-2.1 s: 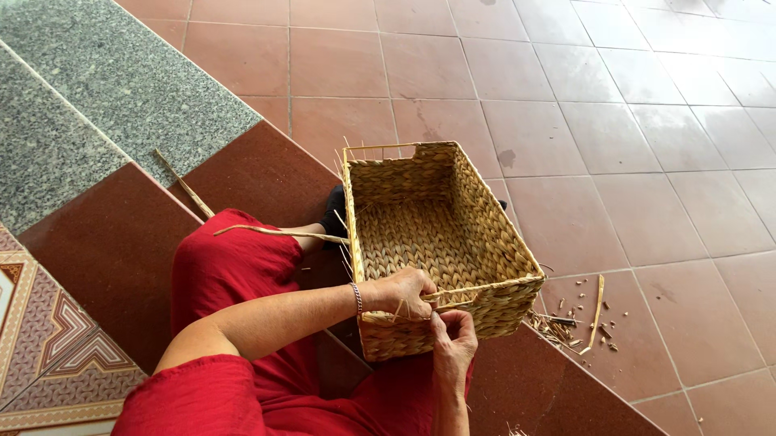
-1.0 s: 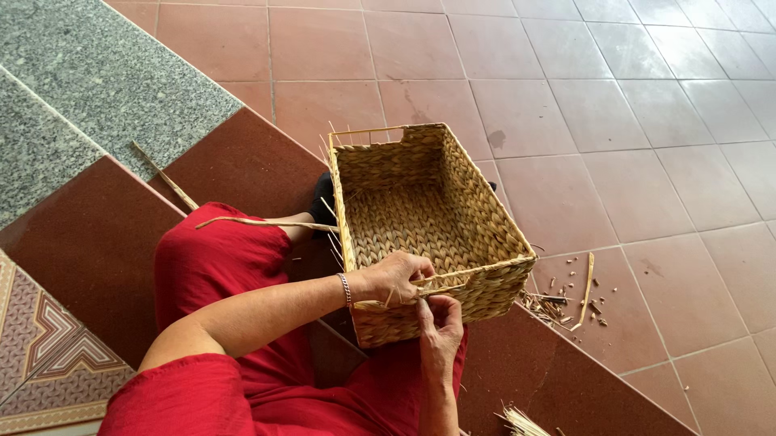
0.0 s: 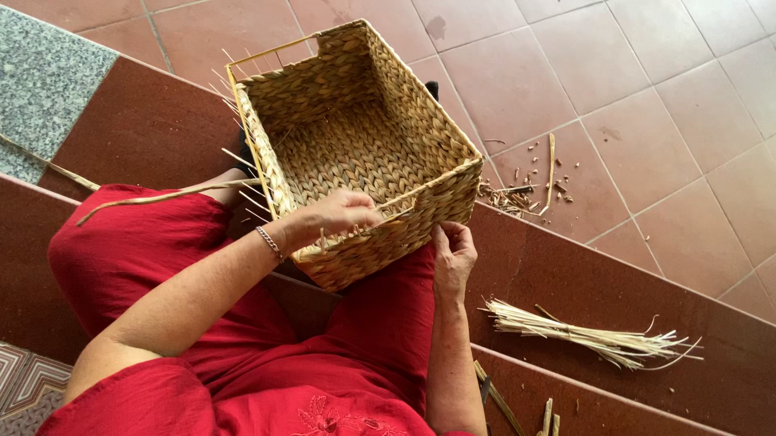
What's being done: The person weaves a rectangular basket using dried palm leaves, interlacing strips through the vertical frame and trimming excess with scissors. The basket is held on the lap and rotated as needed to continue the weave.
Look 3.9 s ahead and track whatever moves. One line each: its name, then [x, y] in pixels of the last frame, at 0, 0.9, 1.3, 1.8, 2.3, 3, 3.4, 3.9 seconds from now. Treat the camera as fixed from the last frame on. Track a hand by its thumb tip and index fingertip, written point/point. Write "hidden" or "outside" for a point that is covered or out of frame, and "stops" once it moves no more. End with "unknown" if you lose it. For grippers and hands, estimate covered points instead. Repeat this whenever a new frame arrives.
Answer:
woven rectangular basket: [354, 155] [371, 159] [373, 157] [359, 159] [344, 158] [327, 157] [345, 164] [344, 180]
left hand: [392, 221]/[380, 226] [402, 200]/[400, 207] [400, 198]/[383, 202] [405, 197]/[396, 211] [387, 199]/[375, 221] [370, 204]/[362, 226] [331, 183]/[331, 195] [307, 152]/[300, 166]
right hand: [437, 217]/[440, 215] [402, 196]/[403, 189] [401, 196]/[405, 185] [393, 198]/[396, 186] [420, 231]/[453, 214] [382, 240]/[429, 222] [376, 259]/[404, 241] [472, 399]/[474, 397]

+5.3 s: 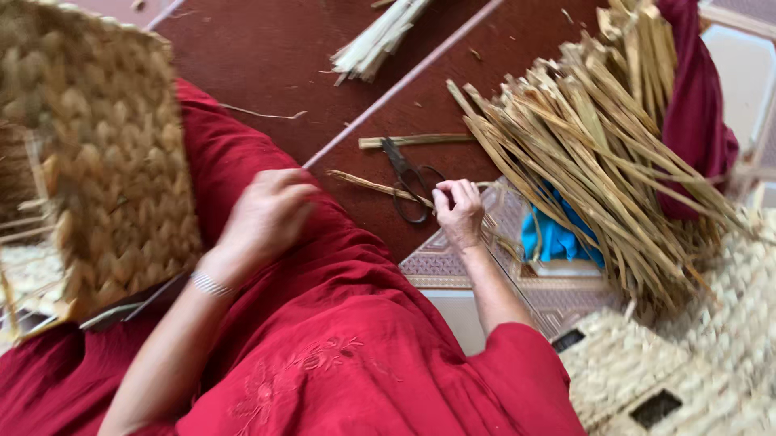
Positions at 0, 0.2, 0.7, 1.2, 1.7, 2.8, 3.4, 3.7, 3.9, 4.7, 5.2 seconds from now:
long pale dried leaf stalk: outside outside outside outside outside outside outside [61, 352] [71, 344] [110, 216] outside
short tan leaf strip: hidden hidden hidden hidden hidden hidden outside outside outside outside [275, 107]
left hand: [313, 202]/[316, 190] [339, 208]/[340, 195] [256, 238]/[257, 229] [180, 244]/[188, 237] [195, 236]/[200, 224] [274, 83]/[231, 41] outside/[9, 320] [110, 276]/[88, 293] [112, 274]/[96, 303] unknown
right hand: [433, 181]/[438, 181] [406, 173]/[410, 162] [403, 143]/[408, 130] [456, 128]/[457, 129] [568, 105]/[570, 106] outside outside outside outside outside [312, 22]/[262, 16]

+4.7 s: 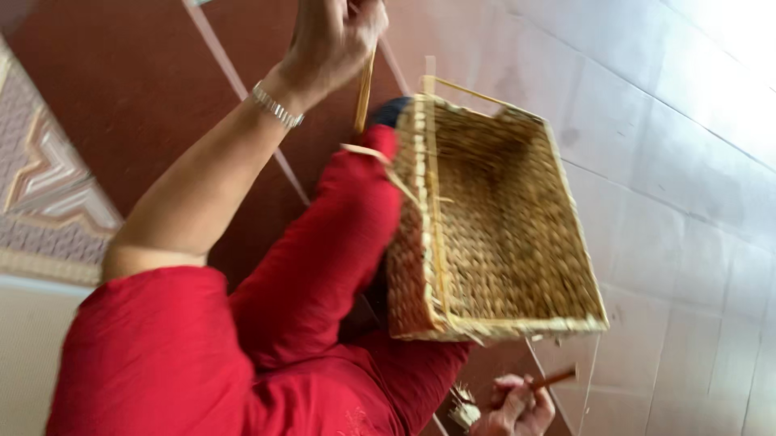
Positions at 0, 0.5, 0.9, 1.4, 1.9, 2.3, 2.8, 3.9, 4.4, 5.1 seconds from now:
woven rectangular basket: [491, 218] [491, 218] [491, 218] [491, 218] [491, 218] [491, 218] [491, 218] [458, 234] stops
long pale dried leaf stalk: [442, 305] outside outside outside stops
short tan leaf strip: [540, 384] [493, 432] [434, 406] [469, 426] [432, 382] [421, 379] [465, 330] [451, 355] [463, 362] [463, 360]
right hand: [527, 383]/[528, 379] outside/[539, 428] outside outside [442, 381]/[439, 372] [470, 377]/[470, 360] [462, 335]/[469, 331] [466, 298]/[484, 294] stops

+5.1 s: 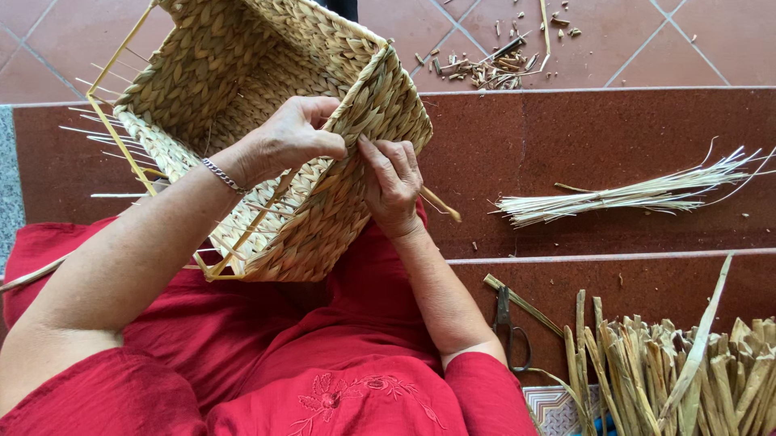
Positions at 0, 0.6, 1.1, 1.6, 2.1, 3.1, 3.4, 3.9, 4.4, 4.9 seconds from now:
woven rectangular basket: [269, 136] [263, 136] [254, 136] [251, 141] [247, 145] [234, 138] [236, 140] [238, 144] stops
short tan leaf strip: [430, 196] [449, 192] [461, 191] [478, 163] [396, 159] [373, 146] [380, 146] [375, 138] [379, 149] [382, 145]
left hand: [341, 149]/[361, 131] [329, 123]/[353, 137] [358, 132]/[368, 128] [360, 138]/[353, 136] [357, 155]/[357, 159] [370, 155]/[371, 141] [378, 154]/[372, 130] [359, 130]/[371, 124] [365, 146]/[368, 141] [366, 156]/[371, 148]
right hand: [369, 153]/[363, 136] [374, 143]/[372, 132] [381, 141]/[381, 127] [389, 144]/[396, 134] [410, 168]/[408, 154] [390, 155]/[406, 172] [387, 130]/[400, 153] [390, 176]/[387, 162] [396, 178]/[377, 160] [374, 174]/[381, 162]

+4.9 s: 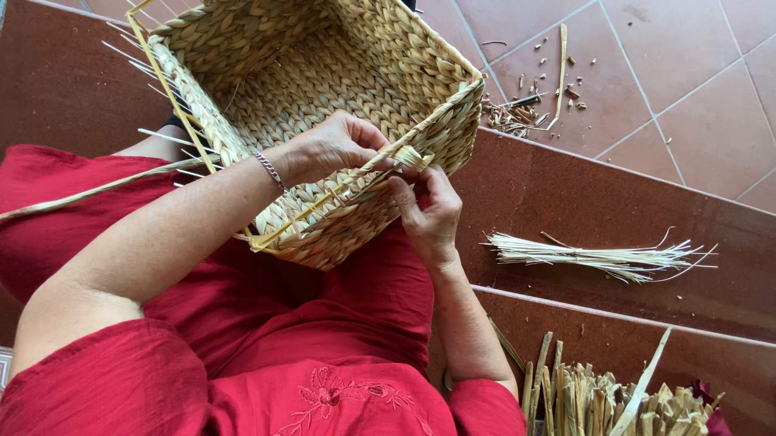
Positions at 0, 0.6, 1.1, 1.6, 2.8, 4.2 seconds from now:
short tan leaf strip: [407, 157] [395, 187] [384, 213] [382, 209] [373, 215] [367, 222]
left hand: [388, 162]/[393, 156] [377, 148]/[397, 155] [381, 197]/[388, 174] [375, 185]/[371, 167] [377, 178]/[380, 160] [403, 153]/[395, 150]
right hand: [396, 182]/[404, 172] [403, 209]/[407, 218] [386, 246]/[388, 250] [401, 223]/[395, 212] [368, 213]/[368, 223] [364, 197]/[364, 211]

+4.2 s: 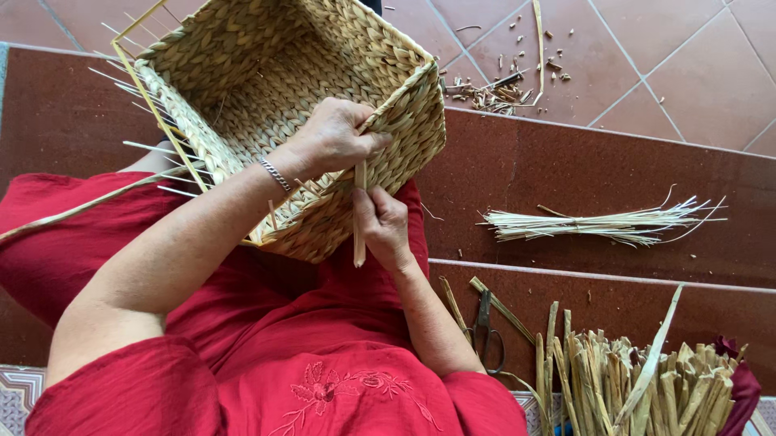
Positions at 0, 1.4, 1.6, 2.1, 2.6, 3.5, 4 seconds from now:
woven rectangular basket: [285, 119] [302, 119] stops
short tan leaf strip: [360, 212] [356, 145] [341, 142] [340, 151] [353, 142] [356, 140] [359, 142]
left hand: [385, 140]/[379, 139] [342, 125]/[351, 124] [322, 125]/[311, 89] [323, 149]/[317, 113] [352, 150]/[357, 150] [363, 157]/[368, 156] [366, 159]/[372, 152]
right hand: [354, 188]/[356, 202] [377, 174]/[380, 156] [383, 177]/[393, 172] [372, 171]/[384, 175] [373, 171]/[385, 176] [369, 170]/[381, 165] [366, 181]/[377, 169]

